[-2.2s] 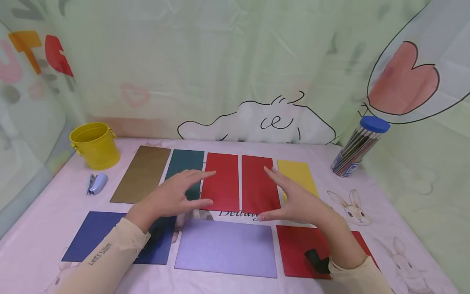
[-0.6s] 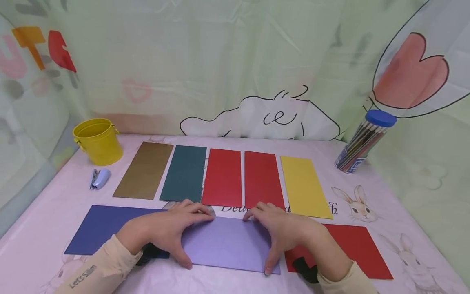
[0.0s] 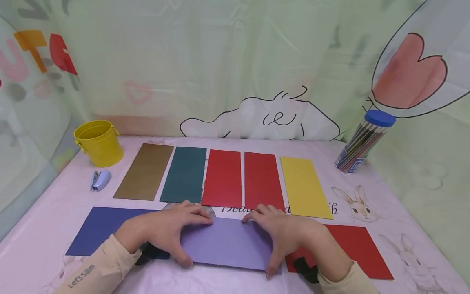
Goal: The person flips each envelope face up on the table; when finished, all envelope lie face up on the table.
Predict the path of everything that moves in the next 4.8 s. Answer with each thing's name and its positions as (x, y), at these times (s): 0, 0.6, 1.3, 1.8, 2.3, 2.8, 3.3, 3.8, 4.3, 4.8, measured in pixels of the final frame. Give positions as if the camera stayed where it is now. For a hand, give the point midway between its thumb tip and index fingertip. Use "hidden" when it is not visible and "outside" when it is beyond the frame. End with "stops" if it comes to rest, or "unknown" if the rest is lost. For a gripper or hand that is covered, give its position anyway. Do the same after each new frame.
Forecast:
lavender envelope: (229, 242) (235, 228) (232, 226) (232, 233) (231, 236) (231, 239) (231, 240) (236, 239) stops
left hand: (216, 242) (216, 221) (218, 218) (218, 228) (217, 229) (217, 231) (216, 232) (197, 224) (124, 232) (114, 237)
right hand: (263, 247) (275, 233) (275, 215) (273, 225) (271, 226) (272, 230) (271, 232) (255, 229) (192, 233) (178, 243)

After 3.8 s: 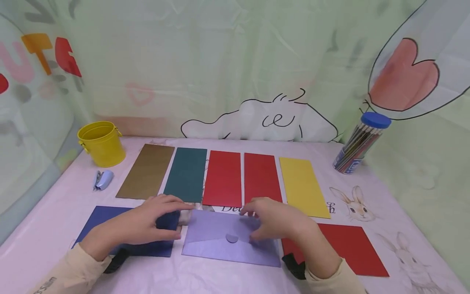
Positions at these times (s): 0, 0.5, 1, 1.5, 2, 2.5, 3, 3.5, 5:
navy blue envelope: (126, 231) (126, 231) (127, 232) (128, 232) (126, 234) (127, 226) (134, 222) (136, 225) (136, 230)
left hand: (198, 223) (127, 230) (117, 235) (117, 233) (114, 237) (107, 224) (111, 200) (120, 213) (162, 205)
right hand: (255, 227) (193, 231) (179, 241) (180, 242) (181, 245) (178, 234) (187, 212) (191, 216) (197, 223)

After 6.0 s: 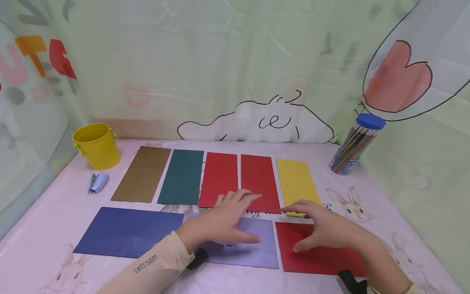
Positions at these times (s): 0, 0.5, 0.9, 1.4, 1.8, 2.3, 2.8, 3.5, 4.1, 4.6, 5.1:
red envelope with pointed flap: (326, 249) (326, 249) (328, 250) (328, 251) (330, 251) (336, 247) (333, 238) (332, 257) (331, 252) stops
left hand: (272, 217) (301, 235) (299, 251) (299, 253) (300, 252) (303, 245) (304, 217) (298, 240) (297, 246) (299, 244) (266, 206)
right hand: (297, 229) (348, 243) (363, 254) (365, 256) (366, 255) (376, 254) (377, 228) (366, 245) (364, 244) (360, 245) (296, 204)

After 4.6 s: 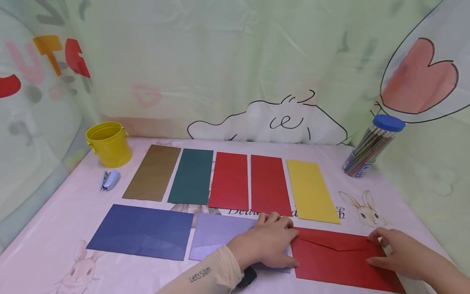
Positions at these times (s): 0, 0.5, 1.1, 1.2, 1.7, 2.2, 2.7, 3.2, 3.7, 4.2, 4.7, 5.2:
golden brown envelope: (153, 172) (153, 172) (153, 172) (153, 172) (153, 172) (155, 173) (155, 173) (157, 173) (150, 166) (136, 161) (146, 170) (152, 175)
left hand: (311, 248) (277, 208) (175, 180) (165, 182) (152, 192) (153, 190) (156, 190) (160, 192) (153, 185) (132, 170) (149, 186) (155, 191)
right hand: (376, 252) (308, 207) (222, 196) (210, 195) (175, 197) (175, 204) (174, 209) (182, 196) (184, 196) (184, 198) (187, 197) (200, 191)

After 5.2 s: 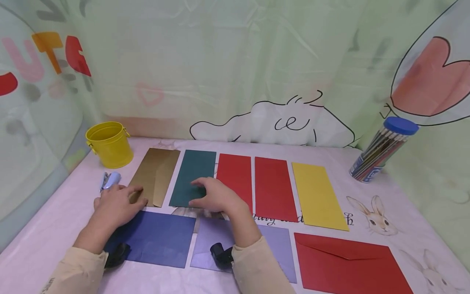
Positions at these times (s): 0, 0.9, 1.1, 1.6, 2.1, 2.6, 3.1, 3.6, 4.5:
dark green envelope: (194, 178) (196, 179) (196, 179) (197, 178) (196, 179) (195, 179) (197, 172) (188, 155) (194, 179)
left hand: (156, 194) (207, 193) (208, 198) (209, 201) (210, 202) (211, 204) (212, 196) (204, 171) (196, 192)
right hand: (202, 194) (219, 197) (219, 197) (220, 196) (219, 197) (219, 197) (221, 192) (219, 190) (216, 194)

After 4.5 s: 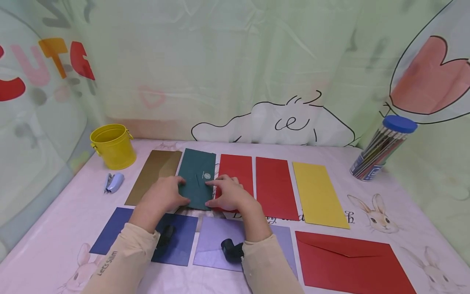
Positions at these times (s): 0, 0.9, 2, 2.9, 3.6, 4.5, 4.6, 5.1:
red envelope: (236, 183) (236, 183) (236, 183) (235, 184) (234, 152) (233, 178) (233, 180) (234, 182)
left hand: (198, 191) (201, 196) (240, 205) (245, 207) (244, 178) (237, 193) (236, 196) (237, 199)
right hand: (217, 194) (218, 195) (260, 198) (265, 200) (268, 192) (259, 199) stops

